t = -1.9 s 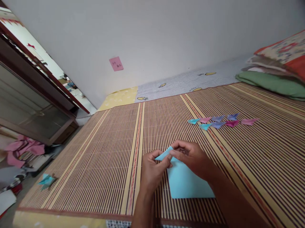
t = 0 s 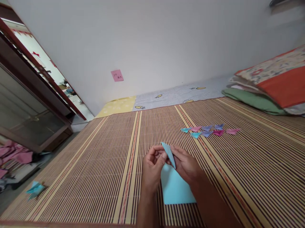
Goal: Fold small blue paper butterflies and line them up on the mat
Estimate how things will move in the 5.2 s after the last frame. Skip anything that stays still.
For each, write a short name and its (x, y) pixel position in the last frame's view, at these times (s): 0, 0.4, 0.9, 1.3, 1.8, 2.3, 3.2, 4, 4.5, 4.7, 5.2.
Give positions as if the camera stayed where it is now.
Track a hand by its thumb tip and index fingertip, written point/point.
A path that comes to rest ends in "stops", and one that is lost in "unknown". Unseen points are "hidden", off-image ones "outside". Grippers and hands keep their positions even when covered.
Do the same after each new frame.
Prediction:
small folded blue paper: (169, 155) (169, 155) (169, 154) (166, 153) (159, 151) (165, 152) (168, 153) (167, 154) (160, 152) (164, 153) (166, 154)
left hand: (168, 152)/(166, 149) (169, 154)/(165, 145) (166, 153)/(166, 146) (166, 153)/(166, 144) (160, 152)/(160, 142) (163, 154)/(164, 140) (163, 155)/(165, 141) (166, 150)/(159, 140) (160, 150)/(156, 147) (161, 149)/(161, 148) (162, 150)/(165, 152)
right hand: (170, 145)/(167, 151) (169, 146)/(166, 150) (169, 147)/(168, 150) (168, 145)/(169, 154) (164, 150)/(166, 151) (171, 152)/(165, 149) (176, 151)/(168, 148) (170, 151)/(166, 146) (166, 149)/(163, 149) (166, 149)/(165, 149) (169, 148)/(168, 152)

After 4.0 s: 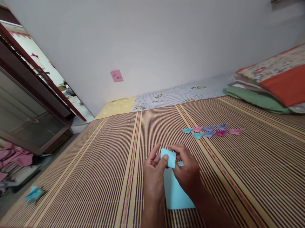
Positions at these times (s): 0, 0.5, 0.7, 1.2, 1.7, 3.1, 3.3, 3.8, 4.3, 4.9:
small folded blue paper: (169, 157) (162, 155) (166, 156) (168, 158) (171, 158) (169, 160) (169, 160) (170, 161) (171, 159) (171, 162)
left hand: (168, 154)/(160, 142) (162, 153)/(158, 150) (163, 153)/(163, 151) (165, 154)/(167, 155) (166, 152)/(169, 154) (164, 154)/(159, 155) (166, 154)/(161, 151) (168, 154)/(166, 154) (166, 153)/(164, 154) (168, 154)/(167, 155)
right hand: (173, 154)/(168, 149) (168, 152)/(165, 152) (168, 152)/(167, 152) (171, 151)/(171, 155) (173, 151)/(172, 154) (170, 152)/(169, 154) (170, 152)/(169, 153) (169, 152)/(169, 154) (171, 150)/(171, 152) (169, 152)/(169, 154)

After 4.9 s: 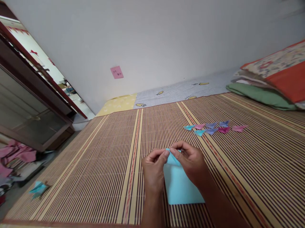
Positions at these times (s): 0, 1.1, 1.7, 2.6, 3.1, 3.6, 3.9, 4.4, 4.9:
left hand: (169, 151)/(169, 152) (172, 153)/(174, 157) (171, 153)/(174, 157) (161, 148)/(161, 151) (165, 150)/(163, 153) (164, 150)/(165, 151) (170, 153)/(172, 155) (169, 152)/(169, 153) (166, 150)/(166, 152)
right hand: (171, 148)/(171, 151) (174, 152)/(175, 155) (173, 151)/(175, 155) (164, 160)/(168, 163) (170, 161)/(175, 168) (176, 150)/(173, 153) (174, 152)/(174, 156) (174, 152)/(173, 157) (173, 156)/(174, 155)

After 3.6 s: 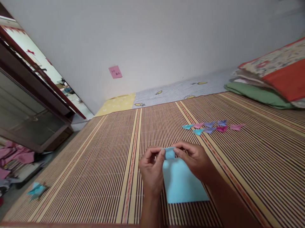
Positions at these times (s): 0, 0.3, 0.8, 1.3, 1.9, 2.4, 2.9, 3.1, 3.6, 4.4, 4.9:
small folded blue paper: (170, 154) (173, 157) (172, 157) (171, 154) (167, 154) (175, 160) (177, 149) (177, 148) (176, 149) (169, 156) (159, 150)
left hand: (163, 150)/(163, 151) (169, 152)/(170, 154) (167, 151)/(168, 153) (165, 150)/(164, 151) (160, 149)/(160, 152) (170, 151)/(169, 155) (175, 152)/(170, 151) (174, 152)/(172, 148) (170, 149)/(171, 152) (163, 149)/(163, 151) (153, 146)/(153, 149)
right hand: (174, 149)/(171, 152) (173, 151)/(173, 156) (172, 151)/(172, 156) (171, 155)/(172, 155) (169, 157)/(175, 167) (172, 153)/(177, 160) (175, 144)/(177, 150) (175, 144)/(175, 148) (175, 145)/(177, 151) (171, 149)/(174, 153) (166, 152)/(168, 155)

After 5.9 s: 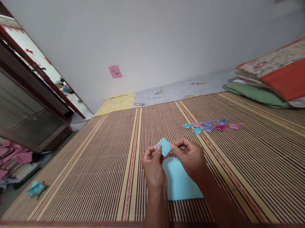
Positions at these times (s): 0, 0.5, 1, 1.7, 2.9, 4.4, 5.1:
small folded blue paper: (164, 147) (167, 147) (167, 147) (173, 149) (166, 147) (167, 147) (168, 145)
left hand: (160, 144)/(157, 150) (163, 145)/(161, 150) (164, 145)/(161, 148) (171, 147)/(168, 148) (158, 147)/(159, 146) (161, 147)/(159, 146) (164, 144)/(161, 146)

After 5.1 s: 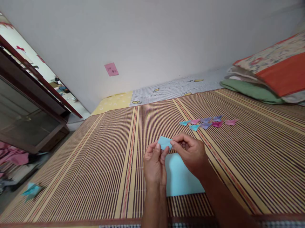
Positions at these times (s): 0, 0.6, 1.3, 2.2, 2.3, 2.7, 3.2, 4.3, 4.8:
small folded blue paper: (165, 143) (164, 145) (166, 145) (172, 148) (170, 148) (168, 147) (170, 146) (171, 155) (162, 149)
left hand: (160, 142)/(158, 144) (158, 142)/(158, 144) (161, 143)/(162, 143) (169, 145)/(173, 145) (171, 145)/(172, 145) (169, 145)/(169, 144) (167, 145)/(167, 147) (167, 146)/(168, 149) (159, 139)/(158, 146)
right hand: (172, 141)/(173, 145) (170, 143)/(172, 148) (169, 142)/(169, 143) (174, 142)/(172, 146) (174, 142)/(172, 147) (172, 146)/(173, 148) (173, 142)/(175, 142) (170, 145)/(173, 152) unknown

